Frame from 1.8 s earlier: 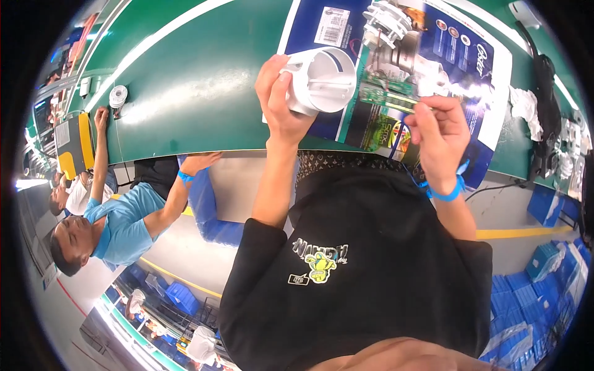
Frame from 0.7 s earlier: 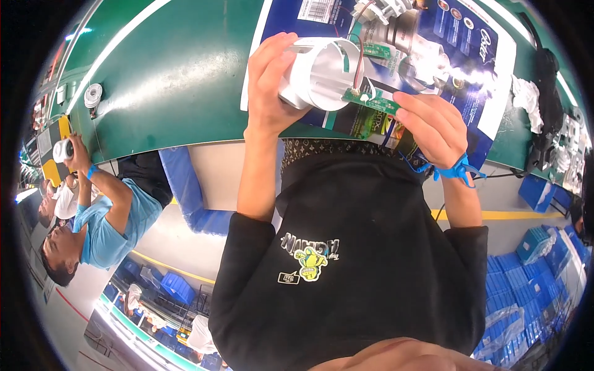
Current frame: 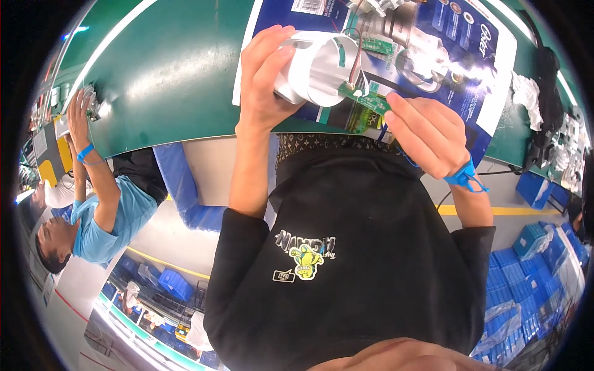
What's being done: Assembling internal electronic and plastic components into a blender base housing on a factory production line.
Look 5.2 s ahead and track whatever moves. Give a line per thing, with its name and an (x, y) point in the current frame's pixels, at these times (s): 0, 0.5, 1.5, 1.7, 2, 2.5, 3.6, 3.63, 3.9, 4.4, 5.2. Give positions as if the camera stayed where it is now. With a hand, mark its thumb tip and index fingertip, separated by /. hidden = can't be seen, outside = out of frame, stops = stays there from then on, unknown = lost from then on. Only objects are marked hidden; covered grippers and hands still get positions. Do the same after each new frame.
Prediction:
white cylindrical blender housing: (316, 68) (325, 71) (318, 68) (320, 68) (323, 72) (330, 72) (322, 64) (320, 64) (316, 59) stops
narrow green LED circuit board: (365, 98) (372, 101) (374, 93) (370, 92) (342, 87) (349, 86) hidden hidden hidden hidden hidden
green control circuit board: (376, 45) (376, 45) (376, 45) (376, 45) (380, 57) (387, 77) (387, 63) (387, 60) (367, 61) (367, 66) (351, 63)
left hand: (318, 71)/(291, 47) (319, 73)/(307, 50) (320, 68)/(301, 40) (323, 68)/(304, 40) (319, 73)/(307, 48) (318, 72)/(315, 56) (317, 70)/(305, 56) (317, 70)/(306, 57) (313, 65)/(299, 52) (315, 68)/(302, 54) (314, 69)/(305, 57)
right hand: (398, 124)/(397, 109) (402, 125)/(400, 111) (407, 116)/(404, 100) (406, 120)/(399, 101) (375, 111)/(359, 93) (363, 92)/(386, 68) (408, 55)/(399, 73) (413, 47)/(394, 72) (391, 53)/(376, 74) (382, 53)/(365, 82) (348, 46)/(351, 63)

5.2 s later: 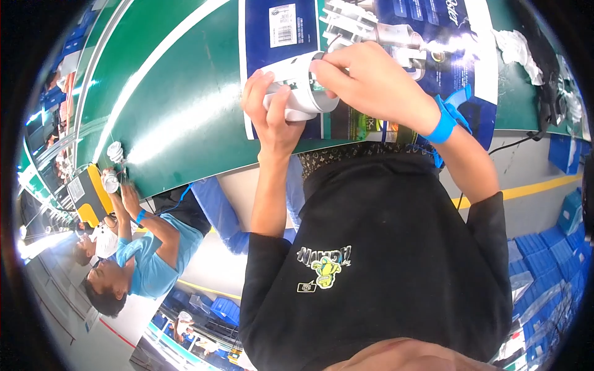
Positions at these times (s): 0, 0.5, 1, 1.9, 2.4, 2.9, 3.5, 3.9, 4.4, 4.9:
white cylindrical blender housing: (299, 86) (300, 87) (301, 91) (295, 93) (299, 91) (303, 95) (299, 91) (313, 89) (306, 97) (308, 109)
green control circuit board: (317, 83) (327, 81) (319, 86) (297, 83) (298, 89) (292, 95) (289, 86) (310, 84) (291, 111) hidden
white plastic motor assembly: (349, 23) (349, 23) (349, 23) (348, 42) (348, 52) (367, 73) (334, 86) (365, 90) (351, 106) (352, 118)
left hand: (305, 93)/(286, 88) (304, 92)/(288, 89) (308, 94)/(287, 83) (303, 94)/(263, 83) (307, 97)/(268, 87) (312, 97)/(275, 92) (316, 95)/(273, 87) (311, 95)/(291, 82) (308, 127)/(288, 74) (334, 119)/(287, 99)
right hand: (312, 70)/(327, 81) (342, 81)/(336, 74) (341, 77)/(304, 31) (308, 72)/(281, 66) (371, 82)/(334, 27) (372, 106)/(357, 50) (355, 108)/(325, 108) (358, 110)/(371, 61) (349, 140)/(351, 81) (354, 155)/(345, 99)

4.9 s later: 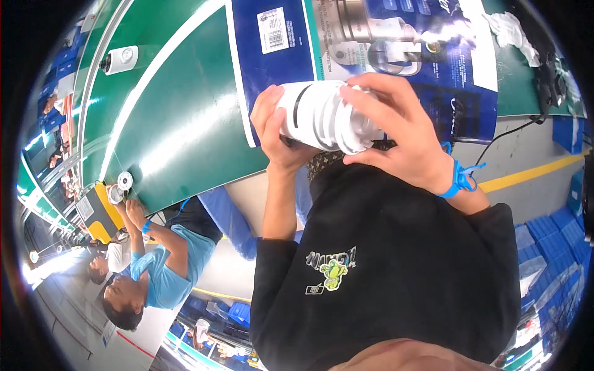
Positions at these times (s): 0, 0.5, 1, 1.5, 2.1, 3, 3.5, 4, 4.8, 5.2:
white cylindrical blender housing: (306, 113) (311, 123) (321, 123) (340, 126) (347, 127) (322, 213) (273, 227) (151, 142) (142, 11) (110, 37)
green control circuit board: hidden hidden hidden hidden hidden (376, 172) (317, 183) hidden hidden hidden
white plastic motor assembly: (350, 121) (338, 158) (340, 165) (345, 88) (331, 119) (343, 141) hidden hidden hidden hidden
left hand: (334, 121)/(283, 106) (322, 125)/(300, 107) (335, 133)/(298, 122) (378, 137)/(305, 85) (354, 141)/(366, 87) (376, 230)/(319, 154) (342, 238)/(268, 174) (200, 134)/(151, 97) (172, 4)/outside (268, 2)/outside
right hand: (357, 156)/(340, 102) (354, 169)/(349, 141) (354, 179)/(357, 143) (366, 174)/(356, 52) (340, 150)/(333, 71) (373, 183)/(332, 126) (308, 184)/(293, 148) (397, 63)/(399, 32) (399, 84)/(394, 55) (398, 77)/(395, 50)

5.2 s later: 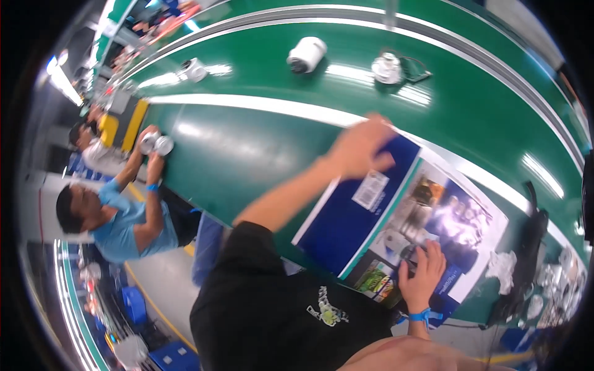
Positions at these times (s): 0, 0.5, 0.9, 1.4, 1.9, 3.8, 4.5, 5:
white plastic motor assembly: (387, 68) (387, 68) (387, 68) (374, 61) (425, 240) (408, 220) stops
narrow green LED circuit board: (420, 77) (420, 77) (420, 77) (400, 72) (438, 162) (438, 151) (465, 188) (463, 253)
green control circuit board: hidden hidden hidden hidden (437, 169) (455, 187) (438, 208) (437, 260)
white cylindrical blender housing: hidden hidden hidden hidden hidden hidden (280, 243) (336, 168)
left hand: (381, 156)/(384, 128) (381, 191)/(376, 163) (365, 105)/(348, 89) (365, 63)/(345, 44) (411, 233)/(415, 193) (229, 214)/(224, 214) (258, 266)/(258, 233) (332, 192)/(314, 157)
right hand: (406, 264)/(418, 248) (451, 256)/(465, 241) (443, 256)/(459, 243) (437, 262)/(454, 249) (442, 256)/(458, 244) (439, 143)/(440, 133) (466, 193)/(468, 182) (505, 291)/(495, 272)

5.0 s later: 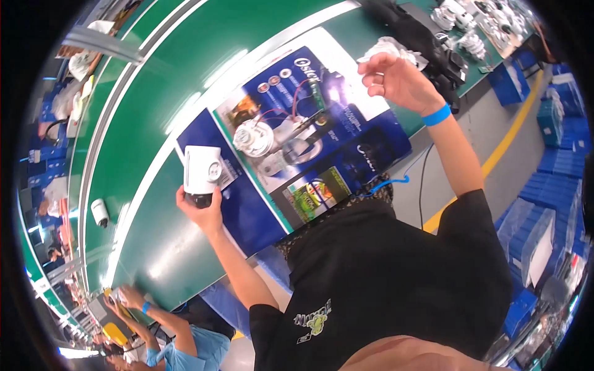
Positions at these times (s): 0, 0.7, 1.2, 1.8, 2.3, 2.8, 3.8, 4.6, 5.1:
white cylindrical blender housing: (202, 173) (207, 172) (206, 170) (218, 169) stops
crumpled white tissue: (394, 50) (392, 55) (369, 81) (325, 140) (337, 184) (341, 172) (345, 199) (368, 197) (361, 190)
left hand: (215, 188)/(181, 187) (219, 187)/(183, 184) (219, 187)/(184, 183) (273, 195)/(238, 177) (341, 188)/(340, 178) (336, 167)/(333, 155) (331, 198)/(332, 187) (348, 181)/(353, 177) (362, 180)/(363, 175)
right hand: (400, 59)/(368, 63) (401, 65)/(401, 62) (382, 75)/(372, 66) (344, 156)/(331, 148) (342, 184)/(342, 170) (346, 172)/(336, 145) (362, 161)/(391, 153) (351, 179)/(359, 169) (347, 197)/(356, 152)

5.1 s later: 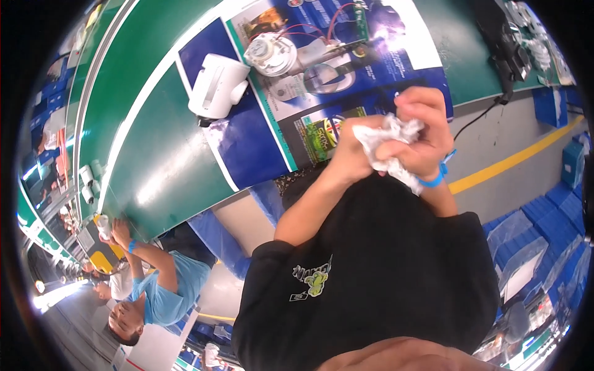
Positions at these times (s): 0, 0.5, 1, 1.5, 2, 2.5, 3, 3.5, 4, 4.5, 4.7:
narrow green LED circuit board: (361, 21) (361, 21) (361, 21) (361, 21) (353, 27) (348, 10) (304, 36) (184, 146) (186, 152) (195, 106) (201, 102)
green control circuit board: (339, 53) (339, 53) (339, 53) (339, 53) (339, 53) (339, 53) (336, 95) (288, 118) (273, 130) (286, 126) (295, 124)
white cylindrical blender housing: (219, 87) (219, 87) (209, 90) (197, 92) (209, 90) (210, 93) (211, 97) (229, 104) (235, 102) (241, 101) (242, 100)
crumpled white tissue: (388, 146) (375, 128) (454, 5) stops
left hand: (396, 137)/(397, 131) (374, 119)/(350, 76) (228, 76)/(193, 61) (224, 99)/(169, 96) (240, 97)/(172, 98) (244, 101)/(175, 102) (246, 104)/(178, 102) (261, 109)/(197, 95) (266, 105)/(201, 94) (268, 107)/(206, 91) (267, 107)/(206, 91)
right hand: (376, 153)/(404, 103) (387, 118)/(388, 98) (405, 243)/(397, 250) (395, 20)/(386, 4) (365, 39)/(386, 39) (381, 30)/(388, 32) (388, 32)/(383, 38) (311, 101)/(288, 79) (273, 108)/(263, 97) (268, 60)/(269, 55) (272, 56)/(270, 53)

